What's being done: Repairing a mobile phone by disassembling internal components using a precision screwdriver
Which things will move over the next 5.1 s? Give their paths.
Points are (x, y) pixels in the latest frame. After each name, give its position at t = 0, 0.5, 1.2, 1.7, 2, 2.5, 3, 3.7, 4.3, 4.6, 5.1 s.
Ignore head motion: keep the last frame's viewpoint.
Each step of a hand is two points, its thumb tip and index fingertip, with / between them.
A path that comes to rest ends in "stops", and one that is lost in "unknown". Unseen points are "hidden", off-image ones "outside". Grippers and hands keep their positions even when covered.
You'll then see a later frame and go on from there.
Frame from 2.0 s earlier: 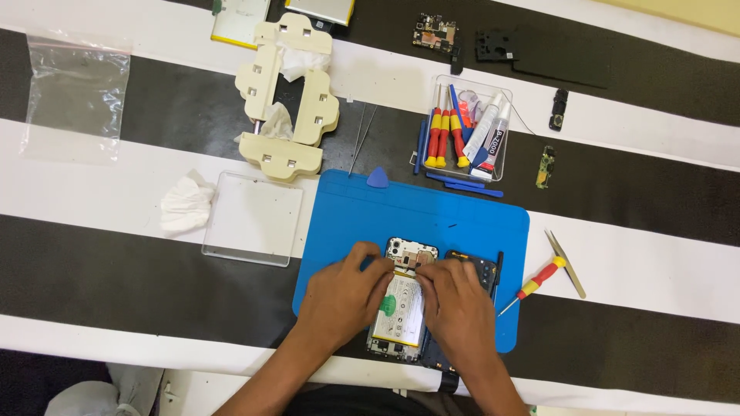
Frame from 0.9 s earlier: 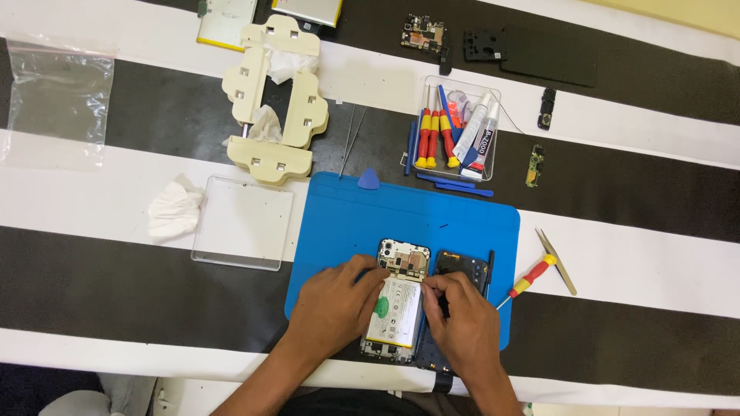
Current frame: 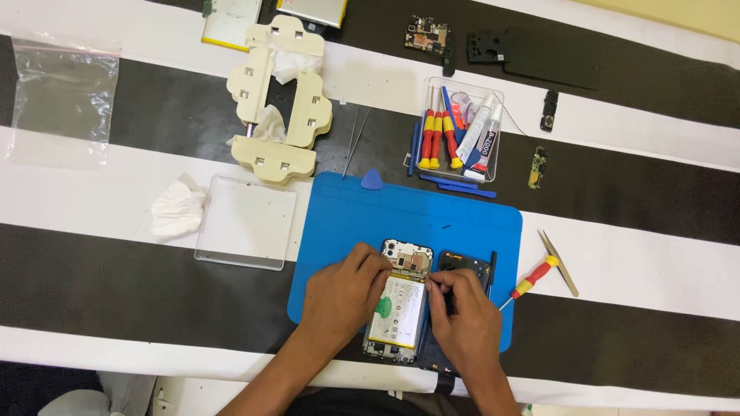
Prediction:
left hand: (388, 272)/(385, 266) (387, 275)/(383, 268) (380, 271)/(381, 271) (384, 272)/(387, 269) (387, 288)/(393, 274) (386, 277)/(378, 273) (387, 272)/(380, 274) stops

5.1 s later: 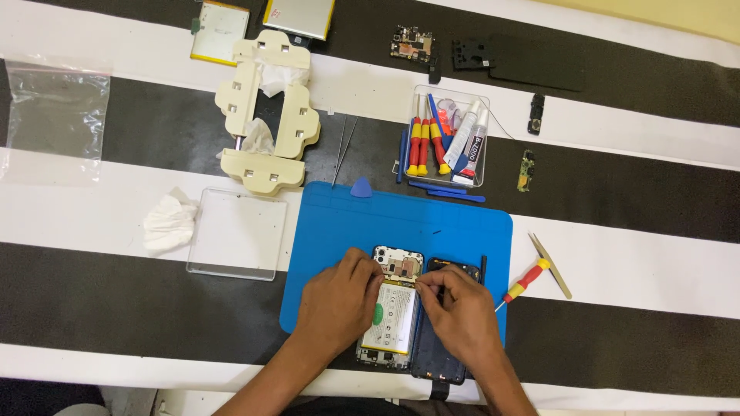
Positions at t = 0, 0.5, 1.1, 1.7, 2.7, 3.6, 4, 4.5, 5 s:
red and yellow precision screwdriver: (525, 280) (525, 280) (525, 280) (525, 280) (525, 280) (525, 280) (525, 280) (525, 280) (550, 291)
left hand: (381, 278)/(376, 275) (383, 279)/(376, 277) (384, 279)/(376, 278) (383, 278)/(376, 276) (385, 273)/(379, 262) (398, 270)/(386, 265) (409, 309)/(409, 274) (408, 315)/(413, 272) (404, 314)/(415, 275)
right hand: (418, 286)/(418, 282) (419, 289)/(422, 284) (420, 288)/(421, 284) (419, 288)/(420, 288) (418, 281)/(421, 288) (412, 311)/(415, 280) (418, 311)/(415, 280) (516, 296)/(522, 293) (542, 285)/(539, 289)

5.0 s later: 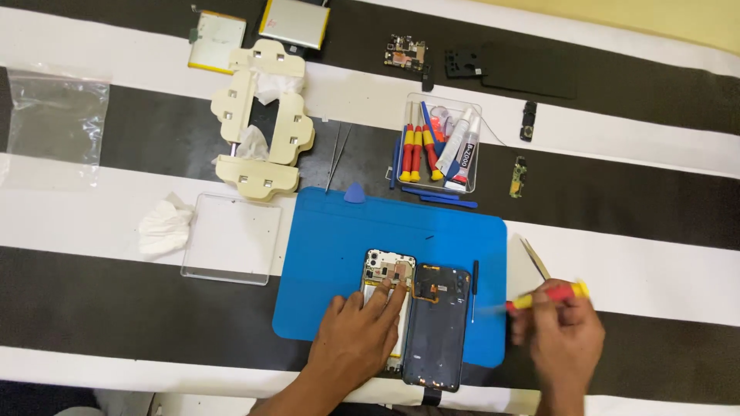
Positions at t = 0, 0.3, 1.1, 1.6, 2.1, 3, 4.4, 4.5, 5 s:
red and yellow precision screwdriver: (541, 297) (494, 286) (466, 272) (524, 288) (514, 291) (530, 303) (501, 320) (488, 313) (476, 303)
left hand: (396, 320)/(407, 281) (396, 319)/(407, 282) (395, 320)/(406, 280) (394, 317)/(405, 279) (391, 317)/(406, 281) (386, 311)/(403, 286) (385, 309)/(400, 286) stops
right hand: (533, 291)/(530, 295) (493, 283)/(492, 280) (462, 271)/(463, 269) (527, 281)/(519, 280) (509, 289)/(535, 261) (521, 301)/(542, 277) (494, 325)/(532, 288) (487, 320)/(528, 285) (472, 308)/(501, 273)

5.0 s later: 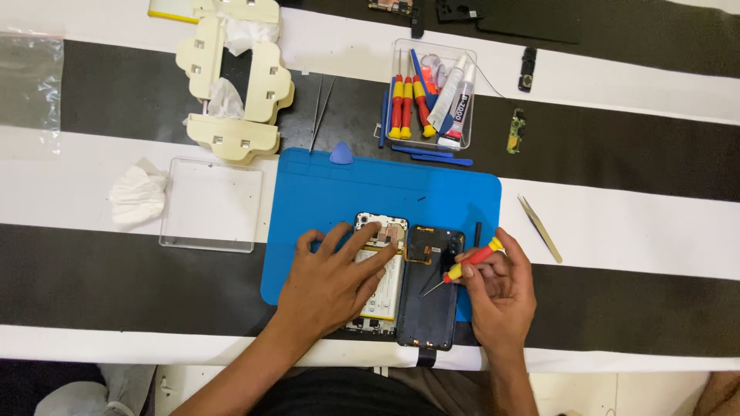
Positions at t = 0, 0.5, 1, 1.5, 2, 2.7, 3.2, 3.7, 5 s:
red and yellow precision screwdriver: (471, 262) (469, 259) (465, 221) (461, 223) (459, 224) (458, 224) (461, 225) (473, 232) (475, 235)
left hand: (379, 268)/(392, 247) (380, 268)/(392, 245) (380, 270)/(393, 245) (380, 268)/(391, 244) (380, 267)/(389, 245) (381, 267)/(391, 243) (380, 268)/(391, 243) (409, 266)/(410, 253) (404, 263)/(403, 259)
right hand: (466, 268)/(496, 231) (465, 268)/(493, 230) (464, 229)/(498, 203) (460, 230)/(492, 202) (458, 230)/(489, 203) (456, 231)/(489, 206) (460, 232)/(491, 207) (475, 240)/(508, 211) (475, 243)/(511, 215)

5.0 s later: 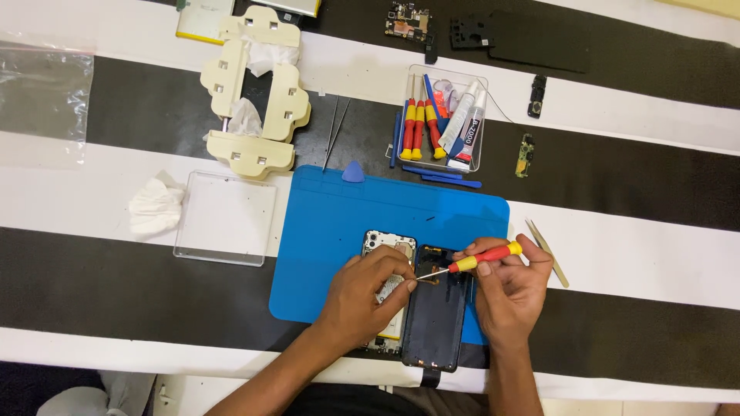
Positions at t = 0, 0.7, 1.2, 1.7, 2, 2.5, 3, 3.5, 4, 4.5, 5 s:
red and yellow precision screwdriver: (482, 258) (483, 259) (485, 272) (491, 266) (477, 264) (472, 258) (469, 256) (469, 256) stops
left hand: (411, 283)/(411, 279) (411, 284)/(412, 281) (411, 284)/(412, 281) (411, 283)/(411, 271) (379, 288)/(396, 264) stops
right hand: (482, 266)/(519, 240) (481, 268)/(520, 242) (477, 282)/(524, 267) (483, 276)/(536, 254) (470, 274)/(517, 252) (466, 268)/(510, 245) (463, 266)/(504, 243) (463, 265)/(503, 240) stops

